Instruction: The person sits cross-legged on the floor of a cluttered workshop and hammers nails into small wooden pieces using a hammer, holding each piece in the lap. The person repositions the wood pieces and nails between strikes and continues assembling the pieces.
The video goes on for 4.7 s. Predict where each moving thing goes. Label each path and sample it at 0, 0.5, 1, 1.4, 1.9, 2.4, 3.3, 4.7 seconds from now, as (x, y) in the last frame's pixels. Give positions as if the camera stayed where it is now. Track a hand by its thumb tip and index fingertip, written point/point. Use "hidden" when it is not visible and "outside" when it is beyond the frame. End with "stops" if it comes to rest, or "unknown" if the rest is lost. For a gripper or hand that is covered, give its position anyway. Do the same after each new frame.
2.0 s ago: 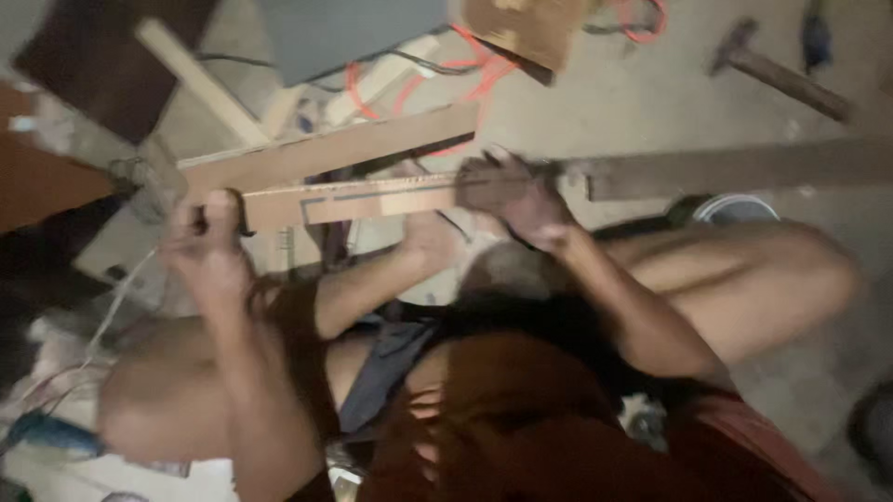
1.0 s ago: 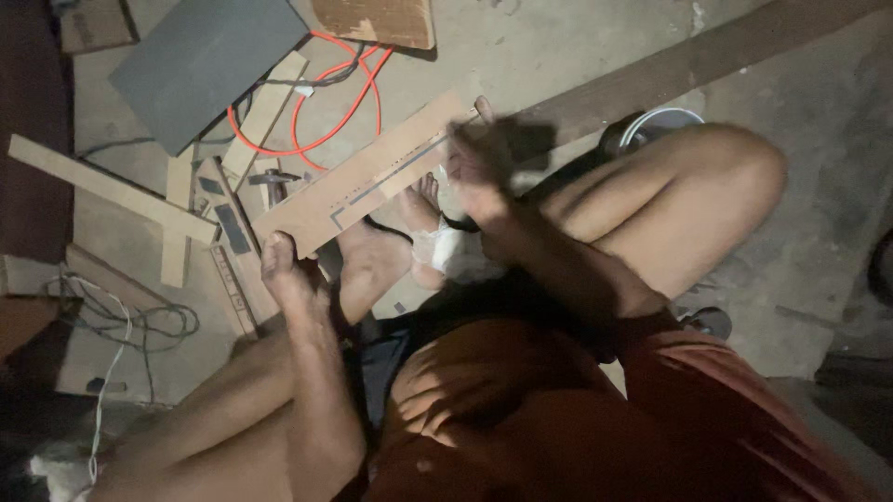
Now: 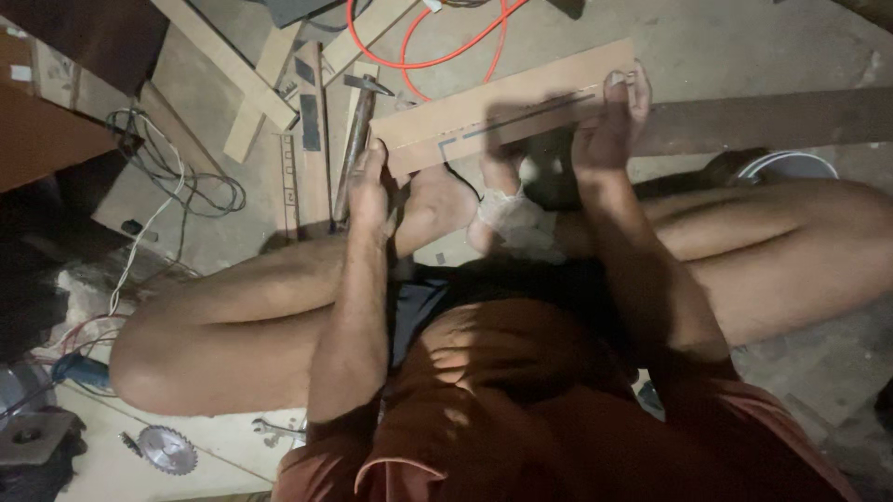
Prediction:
pair of thin brown wood strips with black printed line: (505, 110) (510, 107) (524, 104) (485, 62) (477, 65) (493, 59) (507, 67) (480, 66)
long pale plywood strip: (220, 53) (220, 53) (220, 53) (220, 53) (220, 53) (194, 29) outside (616, 32)
left hand: (376, 143)/(395, 137) (382, 147)/(403, 136) (398, 137)/(413, 125) (395, 74)/(383, 56) (401, 68)/(386, 45) (298, 85)/(243, 79) (457, 104)/(455, 69) (359, 153)/(341, 159)
right hand: (620, 85)/(635, 64) (629, 77)/(640, 58) (638, 70)/(640, 54) (596, 61)/(613, 28) (584, 74)/(600, 46) (618, 71)/(636, 49) (564, 93)/(555, 68) (533, 148)/(541, 144)

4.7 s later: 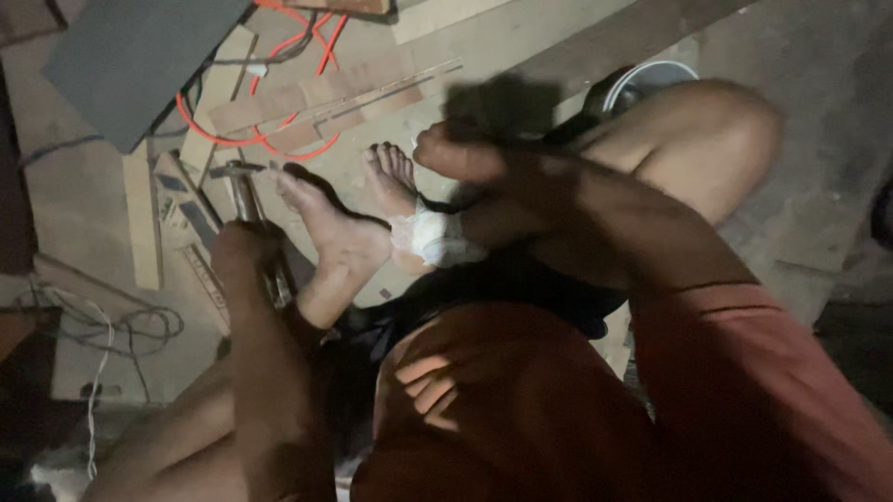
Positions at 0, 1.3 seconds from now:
long pale plywood strip: (453, 13) outside
hammer with dark wooden handle: (253, 220) (319, 158)
left hand: (272, 227)/(260, 239) (324, 194)/(321, 197)
right hand: (433, 150)/(438, 143) (405, 1)/outside

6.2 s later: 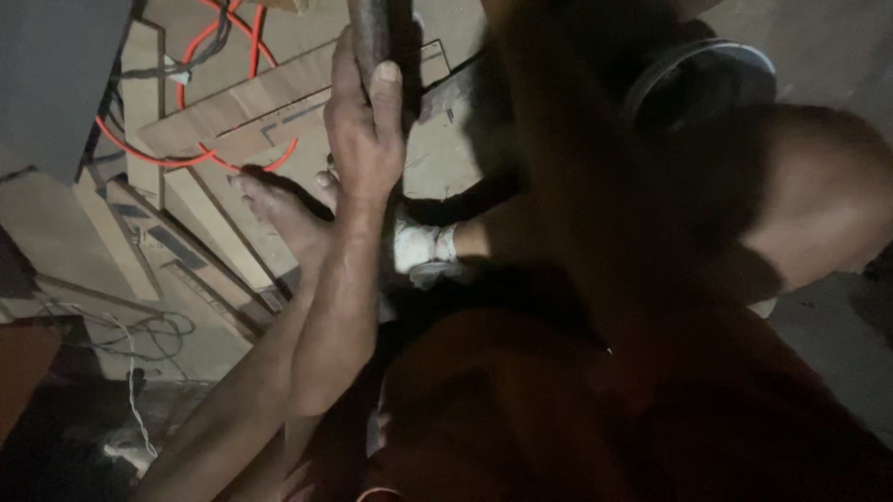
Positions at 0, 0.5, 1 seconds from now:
hammer with dark wooden handle: (371, 49) (342, 60) (303, 136)
left hand: (386, 72)/(354, 25) (356, 111)/(333, 73) (328, 189)/(323, 174)

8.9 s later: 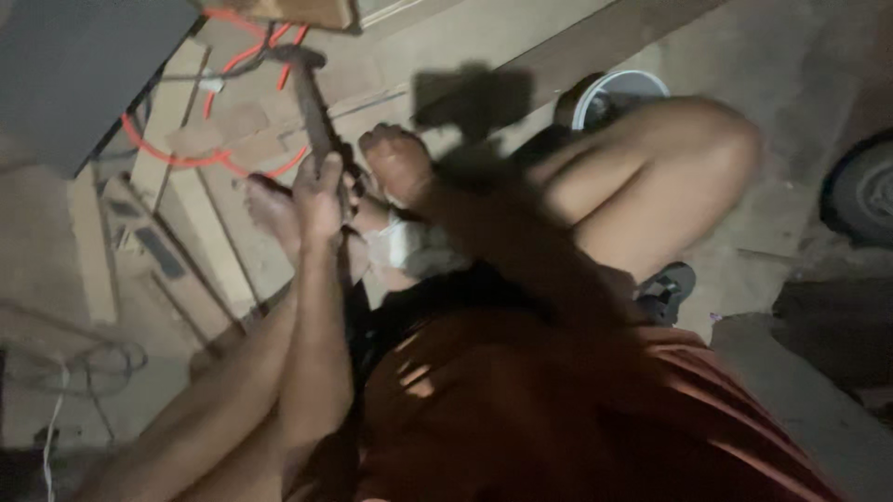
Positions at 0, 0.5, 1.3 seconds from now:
long pale plywood strip: (419, 22) (419, 22) (481, 1)
left hand: (334, 149)/(340, 153) (317, 167)/(318, 164) (402, 43)/(399, 13)
right hand: (369, 160)/(366, 146) (361, 156)/(359, 140) outside

